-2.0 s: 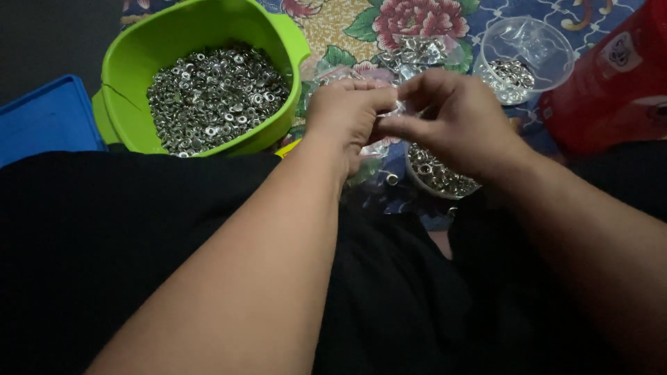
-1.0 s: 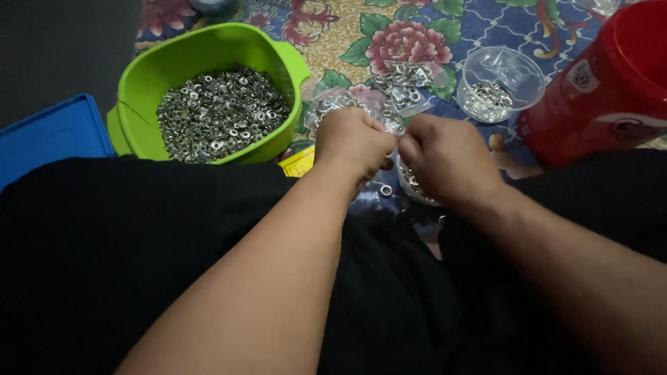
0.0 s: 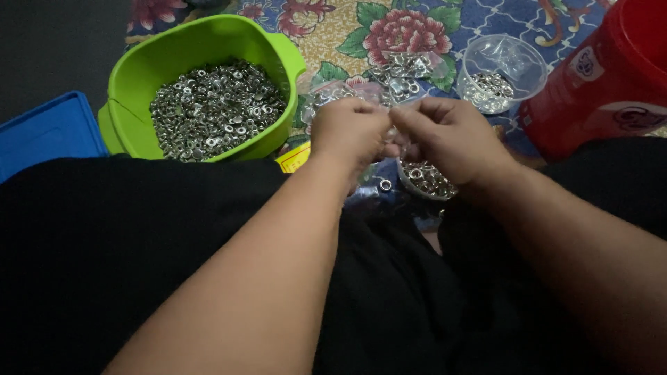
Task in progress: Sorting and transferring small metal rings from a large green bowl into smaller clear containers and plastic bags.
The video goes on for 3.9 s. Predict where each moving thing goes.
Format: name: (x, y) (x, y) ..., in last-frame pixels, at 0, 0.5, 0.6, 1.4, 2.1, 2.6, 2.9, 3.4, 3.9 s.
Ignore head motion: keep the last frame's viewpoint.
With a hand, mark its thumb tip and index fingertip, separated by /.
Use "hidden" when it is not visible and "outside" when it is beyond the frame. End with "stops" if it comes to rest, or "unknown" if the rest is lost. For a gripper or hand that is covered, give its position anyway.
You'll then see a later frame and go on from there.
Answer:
small clear plastic zip bag: (390, 135) (392, 151) (391, 152) (394, 154) (396, 132) (400, 113) (406, 99) (399, 134) (421, 149)
left hand: (382, 125)/(391, 115) (387, 149)/(387, 148) (386, 143)/(380, 142) (385, 147)/(374, 152) (390, 136)/(387, 126) (393, 149)/(373, 97) (381, 93)/(384, 103) (416, 159)/(389, 82) (428, 159)/(421, 136)
right hand: (395, 110)/(397, 129) (393, 142)/(405, 147) (394, 142)/(409, 152) (396, 146)/(399, 149) (409, 142)/(397, 136) (434, 118)/(423, 102) (442, 108)/(430, 89) (416, 138)/(407, 121) (420, 151)/(415, 144)

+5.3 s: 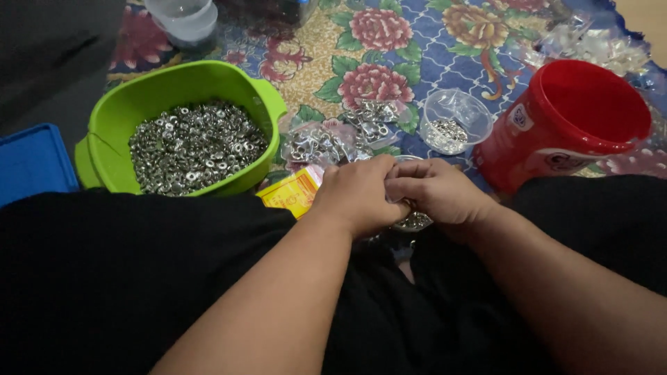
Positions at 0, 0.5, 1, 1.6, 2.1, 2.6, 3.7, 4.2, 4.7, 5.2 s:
small clear plastic zip bag: (392, 190) (389, 189) (375, 184) (365, 188) (365, 183) (353, 168) (346, 178) (350, 179) (362, 178) (351, 174)
left hand: (405, 205)/(386, 191) (402, 206)/(387, 190) (386, 193)/(373, 177) (371, 200)/(355, 182) (363, 184)/(353, 181) (343, 182)/(340, 175) (335, 184)/(334, 176) (335, 191)/(338, 178) (358, 189)/(354, 172) (350, 182)/(339, 170)
right hand: (385, 190)/(385, 192) (380, 186)/(383, 191) (376, 185)/(371, 176) (376, 192)/(364, 178) (381, 185)/(368, 175) (380, 207)/(379, 201) (379, 218)/(373, 208) (389, 200)/(381, 196) (373, 174)/(369, 162) (374, 219)/(373, 205)

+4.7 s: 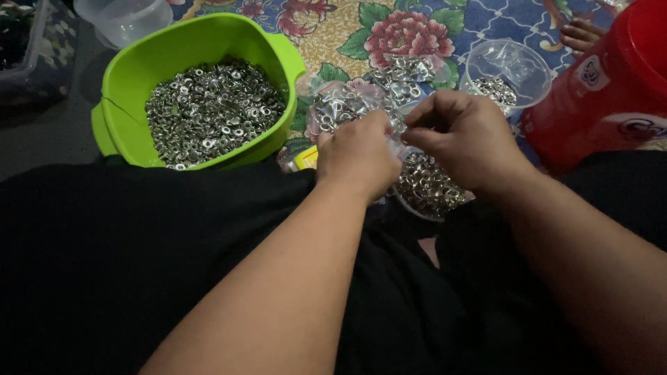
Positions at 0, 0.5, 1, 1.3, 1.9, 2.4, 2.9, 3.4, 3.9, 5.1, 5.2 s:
small clear plastic zip bag: (395, 144) (382, 139) (390, 147) (380, 141) (394, 147) (393, 136) (381, 134) (388, 139) (393, 136) (389, 134) (387, 133)
left hand: (389, 155)/(385, 137) (381, 148)/(369, 135) (390, 159)/(385, 139) (376, 152)/(370, 137) (388, 162)/(384, 143) (395, 152)/(393, 126) (390, 149)/(384, 127) (392, 152)/(383, 132) (393, 155)/(392, 133) (387, 147)/(388, 128) (388, 146)/(385, 127)
right hand: (408, 139)/(404, 125) (405, 189)/(405, 174) (389, 145)/(387, 127) (417, 181)/(414, 158) (407, 136)/(397, 127) (418, 117)/(408, 104) (412, 130)/(408, 124) (411, 128)/(413, 126) (415, 127)/(401, 107) (404, 132)/(398, 118) (420, 121)/(411, 113)

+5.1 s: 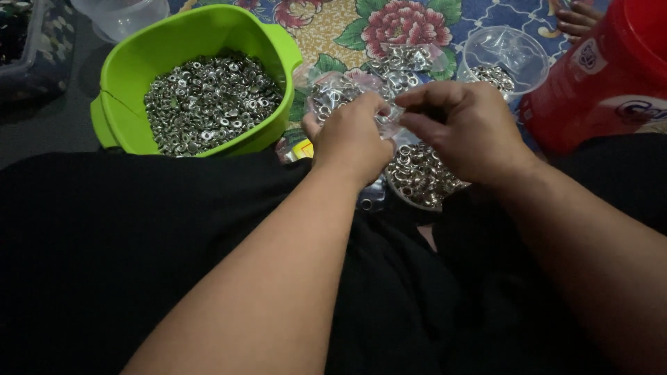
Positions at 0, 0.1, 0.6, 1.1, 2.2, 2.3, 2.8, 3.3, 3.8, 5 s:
left hand: (386, 138)/(387, 119) (387, 137)/(384, 118) (371, 140)/(376, 125) (383, 144)/(378, 124) (382, 138)/(383, 119) (382, 137)/(384, 118) (370, 142)/(375, 125) (385, 142)/(386, 128) (372, 143)/(376, 130) (376, 137)/(375, 122)
right hand: (403, 121)/(397, 108) (419, 111)/(410, 102) (413, 151)/(407, 142) (412, 121)/(404, 106) (405, 121)/(397, 104) (400, 120)/(394, 100) (413, 178)/(408, 170) (400, 127)/(393, 116) (409, 192)/(408, 188) (409, 197)/(405, 190)

